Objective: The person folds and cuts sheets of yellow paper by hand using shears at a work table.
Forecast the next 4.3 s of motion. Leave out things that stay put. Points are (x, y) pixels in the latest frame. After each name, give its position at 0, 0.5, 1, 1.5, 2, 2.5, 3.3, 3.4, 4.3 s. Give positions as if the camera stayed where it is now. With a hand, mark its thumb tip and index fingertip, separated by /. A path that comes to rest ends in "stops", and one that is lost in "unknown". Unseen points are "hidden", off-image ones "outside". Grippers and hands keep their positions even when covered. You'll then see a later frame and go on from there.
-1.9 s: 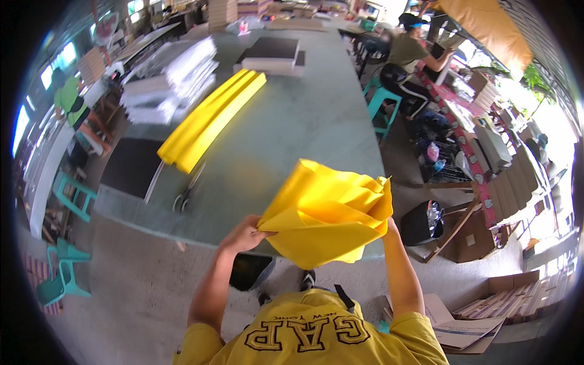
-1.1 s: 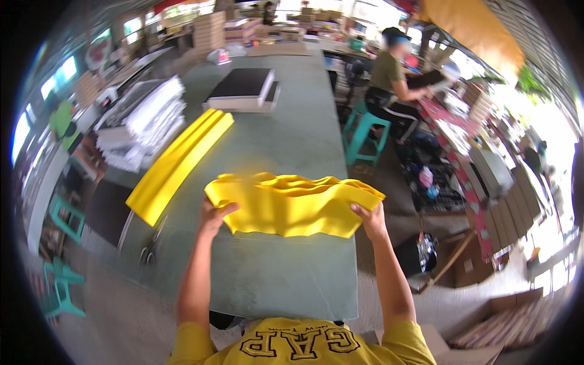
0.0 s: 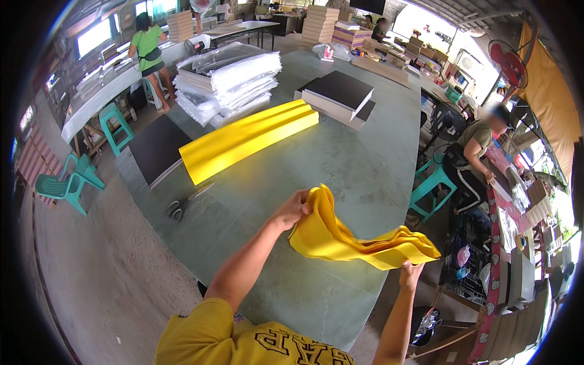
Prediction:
stack of cut yellow sheets: (358, 244) (348, 234) (353, 229) (357, 233) (357, 241) (374, 219) (367, 223) (365, 221) (346, 259)
left hand: (311, 208)/(323, 202) (311, 201)/(313, 195) (306, 194)/(305, 191) (326, 218)/(324, 199) (331, 251)/(351, 226) (325, 213)/(327, 199) (318, 213)/(317, 199) (314, 206)/(308, 187) (318, 212)/(309, 212)
right hand: (406, 262)/(415, 245) (409, 261)/(417, 246) (412, 252)/(415, 245) (414, 251)/(416, 246) (406, 249)/(410, 241) (422, 247)/(427, 240) (410, 252)/(416, 244) (414, 252)/(421, 243) (409, 258)/(412, 251)

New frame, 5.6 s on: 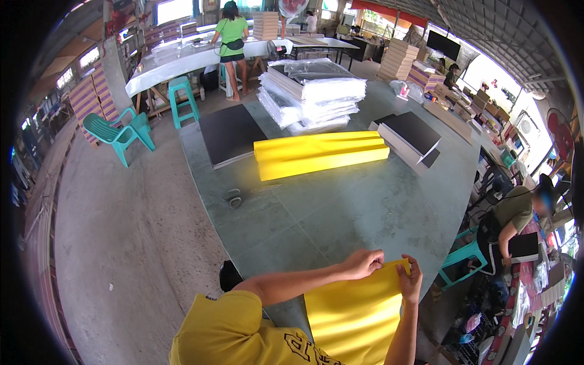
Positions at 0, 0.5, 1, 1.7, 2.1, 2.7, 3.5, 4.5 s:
stack of cut yellow sheets: (354, 315) (357, 318) (356, 321) (382, 265) (384, 271) (394, 272) (383, 282) (419, 259)
left hand: (380, 266)/(379, 263) (383, 272)/(378, 268) (385, 289)/(380, 289) (357, 203)/(355, 181) (355, 261)/(358, 244) (356, 267)/(355, 269) (333, 264)/(341, 256) (369, 225)/(372, 210)
right hand: (399, 265)/(401, 260) (401, 262)/(403, 263) (408, 265)/(406, 261) (400, 289)/(399, 286) (396, 295)/(394, 292) (389, 300)/(394, 295) (415, 324)/(413, 319) (428, 288)/(436, 281)

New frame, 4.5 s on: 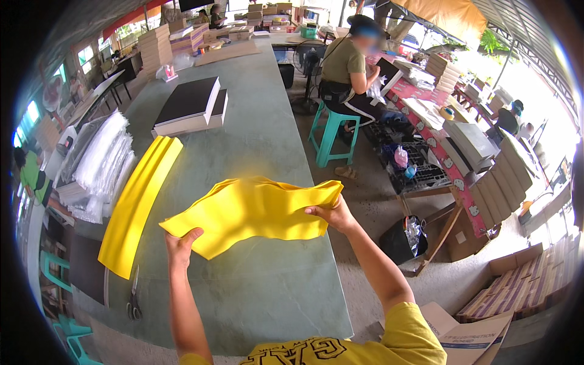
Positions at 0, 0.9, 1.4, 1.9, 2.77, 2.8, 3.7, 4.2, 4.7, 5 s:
stack of cut yellow sheets: (255, 212) (251, 217) (251, 212) (258, 172) (234, 157) (234, 157) (234, 157) (234, 157) (234, 156) (226, 155)
left hand: (197, 229)/(189, 214) (206, 226)/(205, 230) (201, 221)/(198, 225) (190, 245)/(187, 240) (198, 251)/(195, 245) (198, 252)/(195, 246) (137, 252)/(132, 226) (141, 230)/(132, 210) (144, 233)/(133, 216) (132, 227)/(124, 212)
right hand: (305, 210)/(305, 196) (304, 216)/(302, 217) (303, 215)/(301, 216) (271, 207)/(271, 205) (226, 204)/(228, 214) (227, 208)/(229, 218) (308, 249)/(304, 255) (298, 202)/(298, 206) (267, 173)/(266, 177) (253, 174)/(252, 180)

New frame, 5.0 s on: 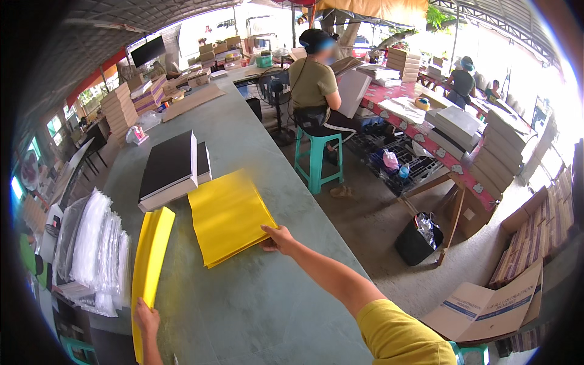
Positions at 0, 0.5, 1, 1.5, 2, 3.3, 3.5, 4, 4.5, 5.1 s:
stack of cut yellow sheets: (230, 217) (235, 228) stops
curled bundle of yellow paper: (150, 274) (168, 254) (306, 330) (319, 333) (314, 323) (242, 269) (258, 274) (275, 282) stops
left hand: (150, 311)/(136, 298) (130, 326)/(118, 310) (259, 325)/(251, 299) (314, 354)/(319, 345) (294, 326)/(296, 316) (245, 297)/(232, 281) (245, 298)/(235, 282) (245, 297)/(232, 280) (303, 320)/(298, 316) (324, 307)/(321, 314)
right hand: (262, 228)/(262, 233) (272, 259)/(273, 261) (370, 315)/(333, 320) (343, 349)/(339, 345) (340, 337)/(340, 327) (250, 331)/(248, 324) (282, 331)/(288, 327) (331, 332)/(339, 321) (333, 325)/(330, 322) (324, 316)/(325, 313)

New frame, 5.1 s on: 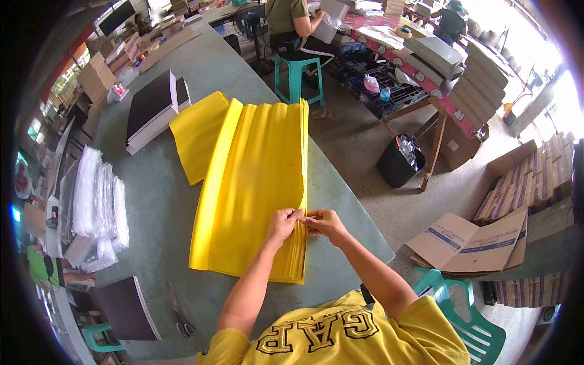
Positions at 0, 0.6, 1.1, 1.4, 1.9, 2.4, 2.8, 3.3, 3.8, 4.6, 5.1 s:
curled bundle of yellow paper: (255, 190) (255, 189) (255, 189) (260, 189) (247, 188) (143, 272) stops
large wavy yellow sheets: hidden hidden hidden hidden hidden (151, 223) (143, 217) (249, 210) (245, 236) (353, 196) (333, 219)
left hand: (301, 211)/(300, 219) (276, 197)/(278, 204) (289, 205)/(285, 212) (251, 209)/(249, 196) (182, 249)/(163, 226) (134, 289)/(121, 281) (189, 270)/(177, 266) (170, 272)/(163, 270) (124, 296)/(125, 289) (258, 244)/(252, 234) (263, 232)/(256, 221)
right hand: (301, 219)/(303, 218) (309, 217)/(312, 207) (296, 205)/(292, 198) (296, 204)/(294, 194) (314, 182)/(305, 162) (154, 191)/(150, 184) (119, 181)/(107, 163) (356, 168)/(347, 156) (398, 200)/(392, 195) (368, 186)/(356, 189) (415, 205)/(407, 202)

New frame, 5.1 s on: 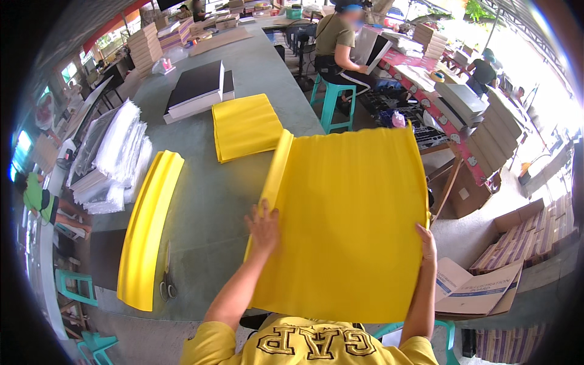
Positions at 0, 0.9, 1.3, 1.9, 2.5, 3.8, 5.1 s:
large wavy yellow sheets: (339, 224) (321, 227) (322, 228) (301, 226) (259, 211) (290, 211) (286, 211)
left hand: (273, 222)/(270, 210) (221, 221)/(218, 212) (229, 220)/(226, 217) (202, 219)/(191, 211) (134, 162)/(140, 168) (324, 216)/(325, 212) (323, 219)/(322, 211)
right hand: (415, 227)/(408, 224) (423, 234)/(417, 234) (423, 236)/(417, 235) (411, 228)/(407, 227) (374, 203)/(367, 203) (330, 211)/(332, 210) (321, 183)/(322, 183)

